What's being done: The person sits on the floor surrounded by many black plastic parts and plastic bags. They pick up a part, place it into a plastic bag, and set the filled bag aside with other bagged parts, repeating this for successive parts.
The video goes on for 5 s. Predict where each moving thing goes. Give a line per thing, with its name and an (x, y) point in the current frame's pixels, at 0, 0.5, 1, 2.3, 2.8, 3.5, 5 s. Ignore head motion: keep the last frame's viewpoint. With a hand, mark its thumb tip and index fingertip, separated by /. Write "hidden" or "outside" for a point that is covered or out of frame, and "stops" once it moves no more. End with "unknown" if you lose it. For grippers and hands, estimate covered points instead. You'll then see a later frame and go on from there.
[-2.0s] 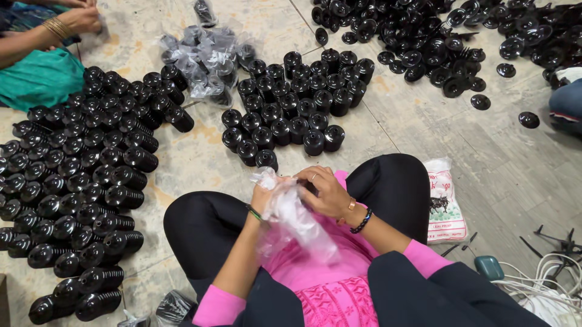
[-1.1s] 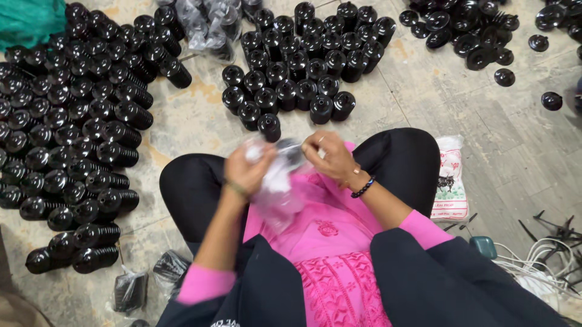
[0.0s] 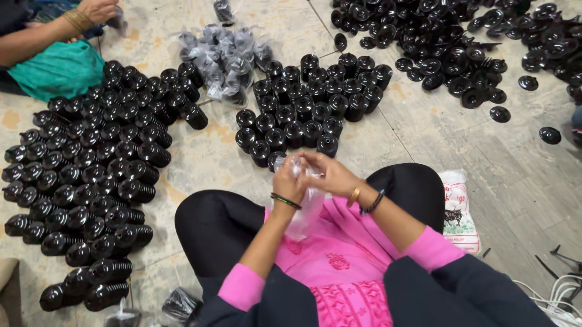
bunch of clear plastic bags: (302, 200) (303, 203) (296, 216) (312, 197) (279, 218) (300, 227) (295, 236)
stack of black plastic parts: (308, 171) (300, 162) (300, 162) (311, 171) (313, 174) hidden (299, 178)
left hand: (304, 162)/(301, 157) (301, 162)/(296, 168) (296, 179)/(299, 185) (294, 171)/(297, 174) (293, 181)/(287, 185) (313, 201)/(311, 193) (295, 190)/(297, 190)
right hand: (307, 172)/(304, 157) (319, 161)/(318, 163) (314, 169)/(314, 173) (317, 172)/(314, 161) (338, 168)/(341, 174) (315, 190)/(311, 187) (310, 197)/(304, 182)

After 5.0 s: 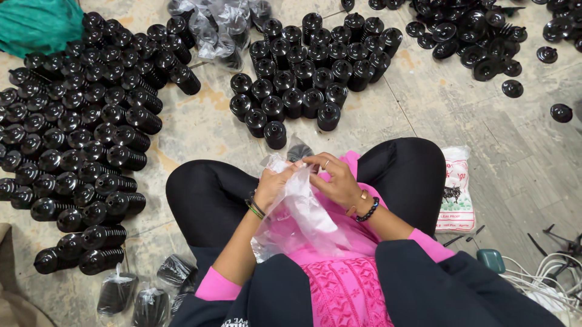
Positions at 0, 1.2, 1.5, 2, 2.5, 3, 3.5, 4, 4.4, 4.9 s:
bunch of clear plastic bags: (293, 213) (295, 202) (294, 200) (298, 199) (296, 201) (286, 204) (294, 205) (285, 211) (288, 214) (296, 209)
stack of black plastic parts: (299, 155) (298, 164) (303, 164) (300, 163) (301, 165) (301, 167) (304, 168) (301, 172) (306, 184) (311, 191)
left hand: (294, 167)/(296, 167) (301, 169)/(298, 171) (295, 164)/(295, 169) (301, 167)/(301, 167) (294, 162)/(294, 169) (287, 168)/(280, 179) (308, 179)/(305, 174) (303, 179)/(300, 178) (302, 181)/(297, 182) (311, 184)/(305, 183)
right hand: (310, 176)/(305, 160) (310, 173)/(310, 172) (313, 171)/(312, 170) (311, 169)/(313, 167) (311, 177)/(306, 164) (316, 164)/(319, 163) (314, 172)/(313, 168) (310, 182)/(309, 176) (312, 187)/(309, 185) (318, 187)/(318, 187)

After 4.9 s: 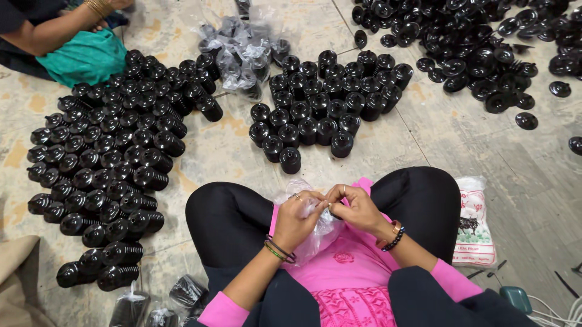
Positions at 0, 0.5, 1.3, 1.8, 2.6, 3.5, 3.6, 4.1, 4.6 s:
bunch of clear plastic bags: (311, 227) (307, 234) (293, 235) (274, 235) (243, 235) (305, 216) (302, 222) (294, 260) (331, 200)
stack of black plastic parts: (326, 209) (318, 194) (293, 198) (185, 302) stops
stack of black plastic parts: (342, 144) (342, 144) (342, 144) (342, 142) (321, 163) (321, 163) (321, 163) (321, 163) (325, 170)
left hand: (326, 203)/(320, 202) (312, 197)/(314, 197) (285, 204)/(281, 203) (178, 321)/(167, 312) (223, 191)/(231, 190) (308, 171)/(308, 177) (310, 173)/(313, 181) (299, 239)/(301, 245) (310, 166)/(310, 168)
right hand: (332, 207)/(332, 207) (326, 210)/(323, 199) (307, 207)/(310, 206) (334, 149)/(348, 132) (294, 184)/(289, 163) (326, 172)/(323, 175) (323, 176)/(320, 181) (347, 234)/(338, 234) (324, 151)/(323, 154)

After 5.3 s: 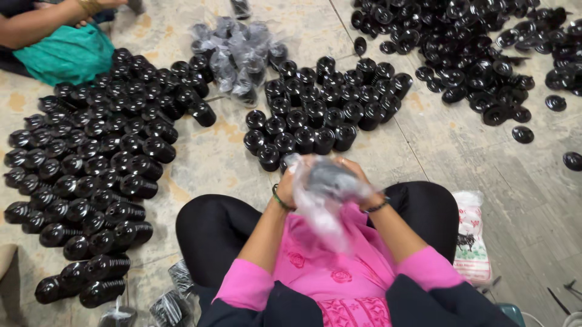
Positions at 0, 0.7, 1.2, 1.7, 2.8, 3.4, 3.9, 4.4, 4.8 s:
bunch of clear plastic bags: (320, 207) (310, 239) (310, 234) (310, 230) (288, 237) (289, 255) (275, 237) (296, 253) (282, 243)
stack of black plastic parts: (329, 178) (319, 192) (312, 202) (304, 191) (309, 213) (317, 240) (325, 241) (312, 222) (310, 212)
left hand: (308, 164)/(317, 163) (311, 198)/(322, 203) (317, 199)/(316, 197) (303, 181)/(306, 183) (308, 201)/(303, 206) (308, 223)/(305, 223) (313, 230)/(314, 224) (305, 212)/(307, 212) (294, 206)/(288, 215)
right hand: (334, 171)/(328, 169) (322, 217)/(324, 214) (326, 197)/(329, 189) (310, 218)/(311, 210) (312, 207)/(311, 203) (316, 230)/(316, 228) (325, 220)/(327, 221) (314, 224)/(311, 210) (328, 202)/(328, 201)

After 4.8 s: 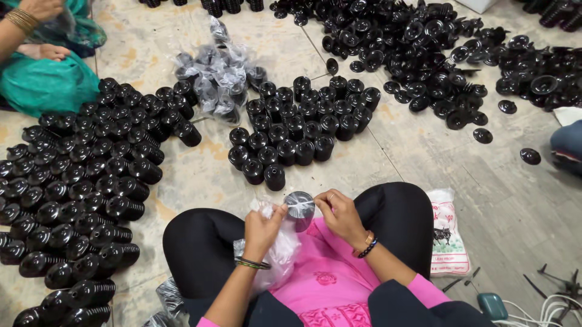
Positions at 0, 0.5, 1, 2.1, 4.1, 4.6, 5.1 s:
bunch of clear plastic bags: (275, 247) (283, 257) (281, 258) (286, 235) hidden (243, 240) (291, 222)
stack of black plastic parts: (299, 207) (318, 229) (310, 227) (296, 194) hidden hidden hidden
stack of black plastic parts: (323, 147) (323, 147) (323, 147) (323, 147) (324, 145) (299, 184) (298, 181)
left hand: (284, 210)/(279, 219) (312, 226)/(308, 227) (309, 219)/(305, 218) (294, 197)/(293, 196) unknown
right hand: (318, 201)/(318, 200) (313, 211)/(317, 207) (312, 215)/(315, 213) (300, 201)/(303, 195) (317, 151)/(326, 131) (293, 190)/(304, 170) (306, 185)/(303, 185)

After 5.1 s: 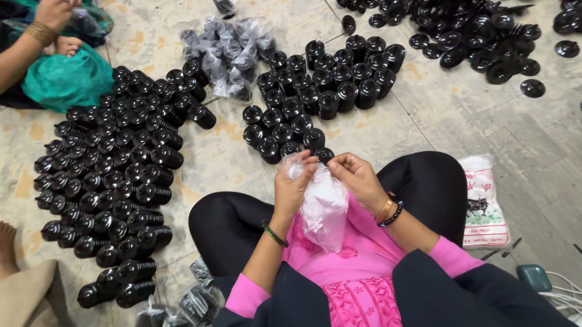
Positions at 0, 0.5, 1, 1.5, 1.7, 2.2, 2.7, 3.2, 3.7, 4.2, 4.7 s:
bunch of clear plastic bags: (320, 204) (312, 203) (318, 219) (312, 224) (317, 224) (297, 243) (325, 189) (298, 224) (291, 233) (295, 255) (301, 248)
stack of black plastic parts: (323, 157) (323, 157) (323, 157) (323, 157) (323, 157) (323, 157) (325, 164) (332, 209) (327, 204) (335, 228) (330, 213)
left hand: (312, 166)/(309, 154) (289, 157)/(299, 159) (315, 178)/(311, 183) (317, 182)/(317, 183) (312, 186)/(319, 192) (307, 216)/(313, 215) (316, 163)/(312, 170) (319, 174)/(324, 175) (311, 184)/(318, 196) (333, 216)/(335, 217) (329, 201)/(322, 199)
right hand: (332, 164)/(329, 164) (314, 205)/(315, 184) (331, 174)/(328, 170) (330, 179)/(331, 181) (332, 172)/(332, 176) (351, 211)/(350, 215) (329, 159)/(333, 159) (335, 163)/(337, 168) (344, 205)/(347, 203) (337, 209)/(337, 204) (330, 210)/(324, 196)

